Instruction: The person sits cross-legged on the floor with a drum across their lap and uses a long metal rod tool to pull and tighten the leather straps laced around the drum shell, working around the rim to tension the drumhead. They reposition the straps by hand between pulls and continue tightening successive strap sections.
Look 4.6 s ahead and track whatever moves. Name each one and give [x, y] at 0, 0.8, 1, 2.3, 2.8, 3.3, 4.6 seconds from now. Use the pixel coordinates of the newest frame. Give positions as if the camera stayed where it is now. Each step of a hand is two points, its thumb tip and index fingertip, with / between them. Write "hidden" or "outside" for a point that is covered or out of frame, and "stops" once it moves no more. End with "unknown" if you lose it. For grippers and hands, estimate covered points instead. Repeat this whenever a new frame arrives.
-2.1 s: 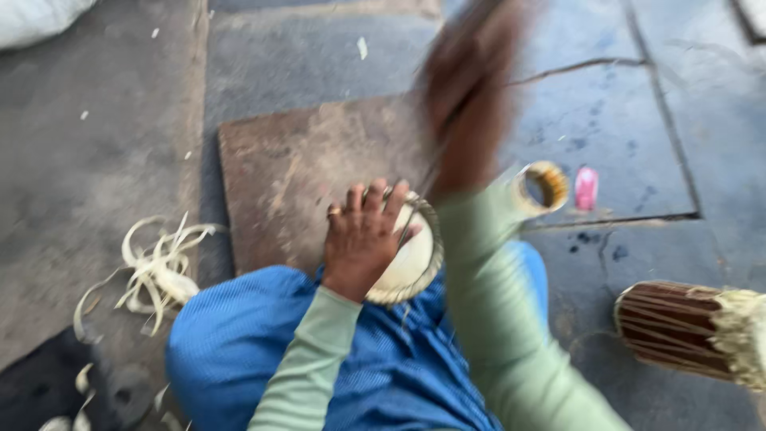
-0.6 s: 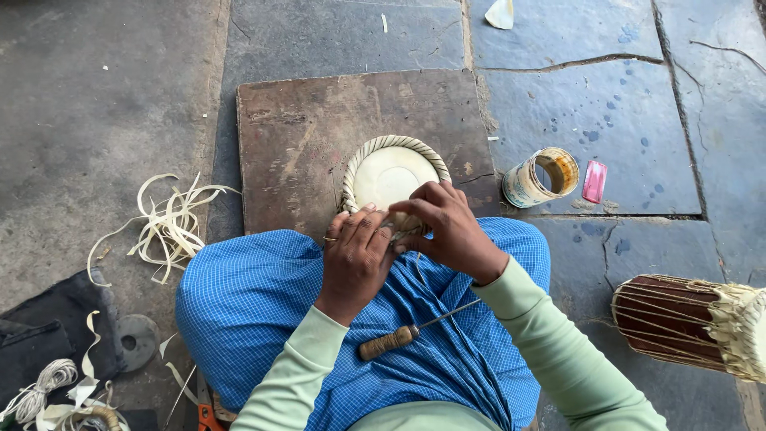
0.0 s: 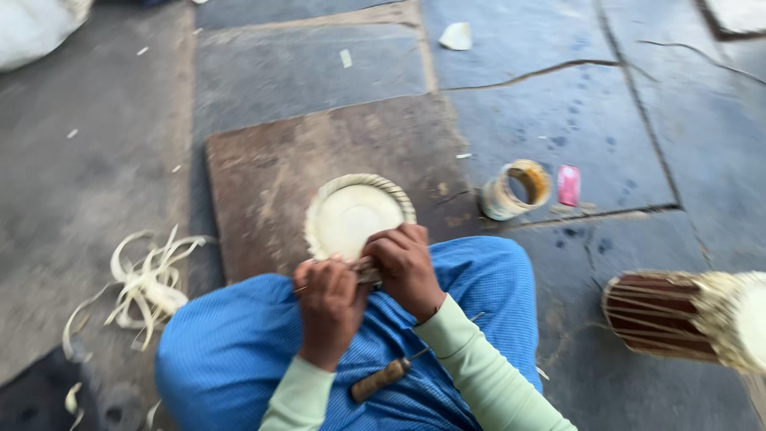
long metal awl with wooden handle: [405, 364] [414, 363] [423, 334] [462, 178] [371, 167] [322, 133] [346, 195]
small drum with cream head and braided rim: [359, 227] [358, 227] [356, 229] [367, 228] [363, 231] [354, 250] [360, 231]
left hand: [367, 282]/[355, 269] [375, 248]/[367, 250] [368, 250]/[361, 252] [385, 249]/[379, 248] [375, 254]/[370, 257] [369, 260]/[369, 251] [359, 232]/[365, 217]
right hand: [363, 261]/[367, 257] [375, 398]/[364, 383] [414, 360]/[388, 315] [509, 126]/[533, 92] [384, 123]/[372, 106] [266, 82]/[270, 83] [388, 255]/[395, 255]

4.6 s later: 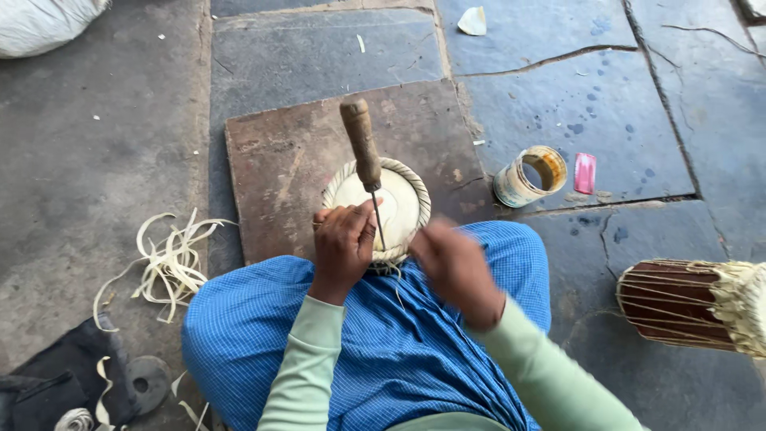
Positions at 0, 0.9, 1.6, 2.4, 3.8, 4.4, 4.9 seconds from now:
left hand: [376, 214]/[382, 199] [359, 230]/[354, 218] [376, 276]/[365, 281] [371, 272]/[358, 278] [378, 272]/[363, 279] [381, 270]/[367, 279] [385, 268]/[371, 277]
right hand: [404, 236]/[411, 236] [380, 295]/[381, 288] [385, 279]/[380, 276] [448, 272]/[442, 265] [336, 148]/[352, 89] [332, 134]/[338, 80] [406, 277]/[404, 264]

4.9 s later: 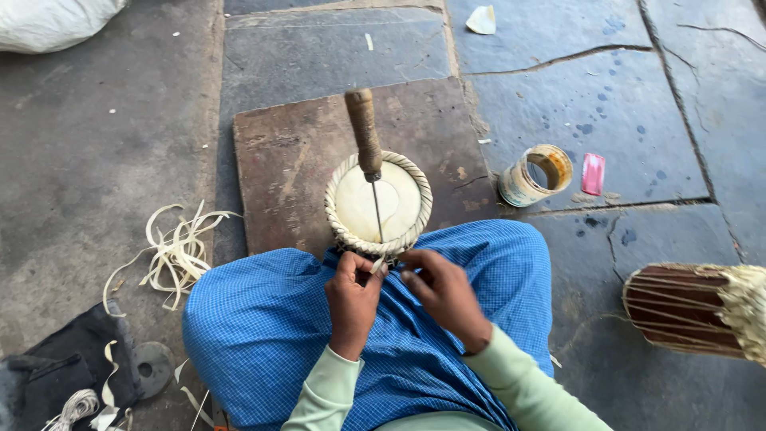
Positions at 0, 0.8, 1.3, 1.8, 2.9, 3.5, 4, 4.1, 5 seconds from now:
long metal awl with wooden handle: [370, 164] [370, 164] [364, 154] [481, 82] [424, 357] [424, 357] [424, 357] [424, 357] hidden
left hand: [385, 263]/[370, 272] [364, 257]/[356, 252] [399, 174]/[386, 144] [412, 176]/[387, 153] [392, 253]/[376, 237] [396, 257]/[378, 242] [392, 258]/[376, 241] [387, 248]/[374, 233] [394, 223]/[382, 226]
right hand: [405, 272]/[403, 259] [406, 260]/[409, 256] [346, 142]/[366, 81] outside [389, 228]/[395, 226] [391, 252]/[387, 238] [392, 225]/[392, 220] [386, 220]/[394, 212] [393, 205]/[399, 205]

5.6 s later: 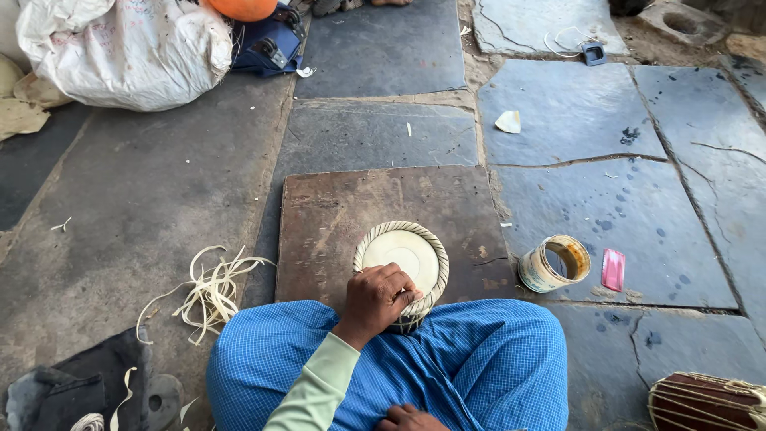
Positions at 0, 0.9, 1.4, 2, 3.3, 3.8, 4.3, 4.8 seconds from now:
long metal awl with wooden handle: hidden [501, 256] [431, 231] [353, 200] [569, 372] outside [506, 428] [460, 409]
right hand: outside/[370, 425] [553, 228]/[564, 200] [443, 211]/[461, 181] [347, 180]/[359, 152] [637, 423]/[583, 373] outside outside/[517, 427] outside/[463, 400]

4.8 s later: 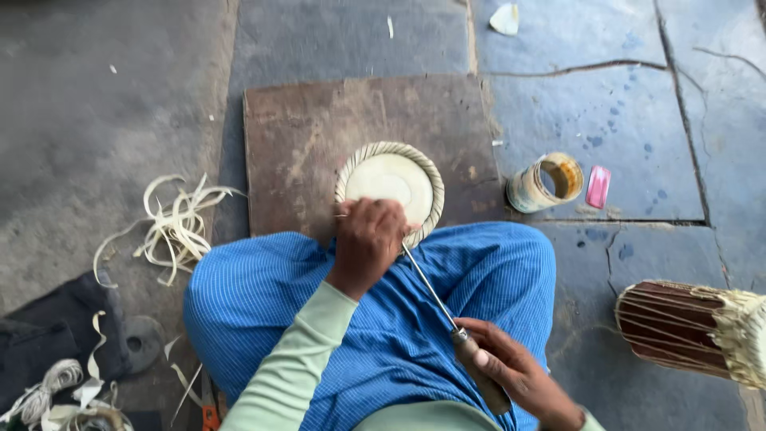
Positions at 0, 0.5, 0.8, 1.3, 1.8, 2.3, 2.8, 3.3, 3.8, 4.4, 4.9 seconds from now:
long metal awl with wooden handle: [460, 335] [464, 327] [464, 327] [464, 327] [464, 327] [464, 327] [437, 321] [438, 325] [431, 326] [428, 327] [425, 323]
left hand: [416, 224]/[404, 217] [405, 246]/[407, 223] [398, 220]/[410, 214] [401, 223]/[409, 213] [387, 216]/[410, 190] [401, 224]/[398, 221] [395, 229]/[392, 228] [390, 234]/[384, 231] [388, 231]/[383, 231] [393, 237]/[395, 224] [390, 241]/[390, 229]
right hand: [476, 356]/[458, 323] [411, 236]/[414, 229] [418, 236]/[420, 229] [406, 229]/[410, 223] [398, 229]/[402, 220] [411, 237]/[416, 231] [420, 331]/[412, 313] [425, 336]/[415, 315] [414, 340]/[407, 315] stops

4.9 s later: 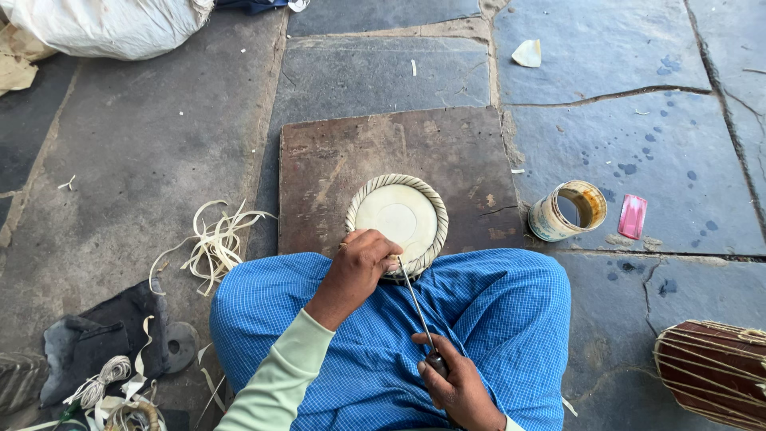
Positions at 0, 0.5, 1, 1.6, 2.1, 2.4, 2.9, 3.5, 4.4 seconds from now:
long metal awl with wooden handle: [431, 347] [433, 348] [440, 345] [444, 349] [444, 348] [442, 351] [446, 355] [455, 397] [455, 397]
left hand: [397, 263]/[398, 252] [398, 261]/[395, 261] [398, 269]/[406, 255] [400, 278]/[405, 260] [401, 272]/[402, 263] [403, 263]/[402, 256] [405, 265]/[401, 257] [399, 255]/[394, 247] [418, 252]/[408, 250]
right hand: [421, 363]/[415, 343] [424, 356]/[421, 336] [429, 359]/[423, 336] [431, 363]/[426, 339] [433, 363]/[427, 336] [431, 365]/[426, 336] [438, 370]/[431, 337] [421, 300]/[419, 280] [423, 279]/[416, 296]

